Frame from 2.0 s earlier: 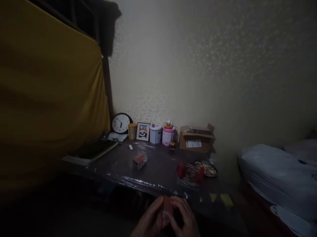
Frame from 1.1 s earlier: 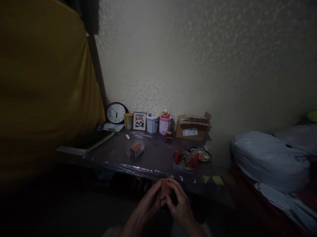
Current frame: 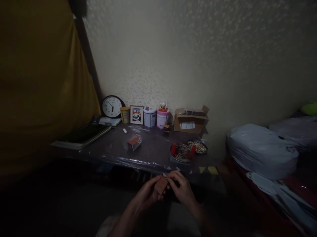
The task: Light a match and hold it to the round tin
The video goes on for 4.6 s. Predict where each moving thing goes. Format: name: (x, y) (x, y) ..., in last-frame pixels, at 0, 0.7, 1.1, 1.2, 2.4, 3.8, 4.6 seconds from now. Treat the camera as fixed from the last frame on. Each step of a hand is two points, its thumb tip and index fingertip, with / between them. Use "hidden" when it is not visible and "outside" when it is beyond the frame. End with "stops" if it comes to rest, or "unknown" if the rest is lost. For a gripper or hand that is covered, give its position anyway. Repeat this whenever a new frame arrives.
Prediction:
small brown matchbox: (161, 185) (161, 189) (161, 189) (162, 189) (163, 187) (156, 183) (162, 178)
right hand: (169, 178)/(166, 180) (169, 185)/(167, 191) (168, 188)/(167, 193) (168, 189)/(166, 193) (169, 187)/(171, 187) (175, 173)/(174, 174) (175, 174)/(174, 174)

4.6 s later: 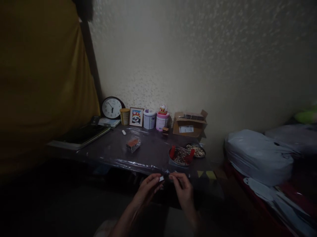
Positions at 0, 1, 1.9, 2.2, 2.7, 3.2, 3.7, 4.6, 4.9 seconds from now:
small brown matchbox: (160, 182) (161, 181) (162, 181) (162, 181) (163, 182) (164, 184) (160, 185) (142, 197) (143, 197)
wooden matchstick: (170, 176) hidden hidden hidden (168, 178) (170, 180) (170, 184) (188, 169) (186, 166)
left hand: (158, 178)/(159, 176) (159, 179)/(160, 177) (159, 179)/(160, 177) (160, 179)/(161, 177) (160, 179)/(161, 179) (160, 182)/(162, 181) (159, 183)/(160, 182) (140, 193)/(145, 191) (140, 194)/(145, 194)
right hand: (173, 177)/(172, 177) (170, 181)/(167, 179) (170, 181)/(166, 179) (170, 182)/(166, 179) (173, 181)/(170, 180) (175, 185)/(171, 183) (176, 189)/(172, 186) (192, 172)/(189, 173) (191, 169)/(189, 169)

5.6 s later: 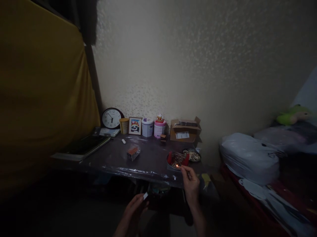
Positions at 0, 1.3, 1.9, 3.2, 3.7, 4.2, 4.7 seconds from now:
wooden matchstick: (179, 167) (176, 154) (175, 152) stops
right hand: (183, 169)/(182, 168) (179, 156)/(180, 157) (178, 153)/(178, 154) stops

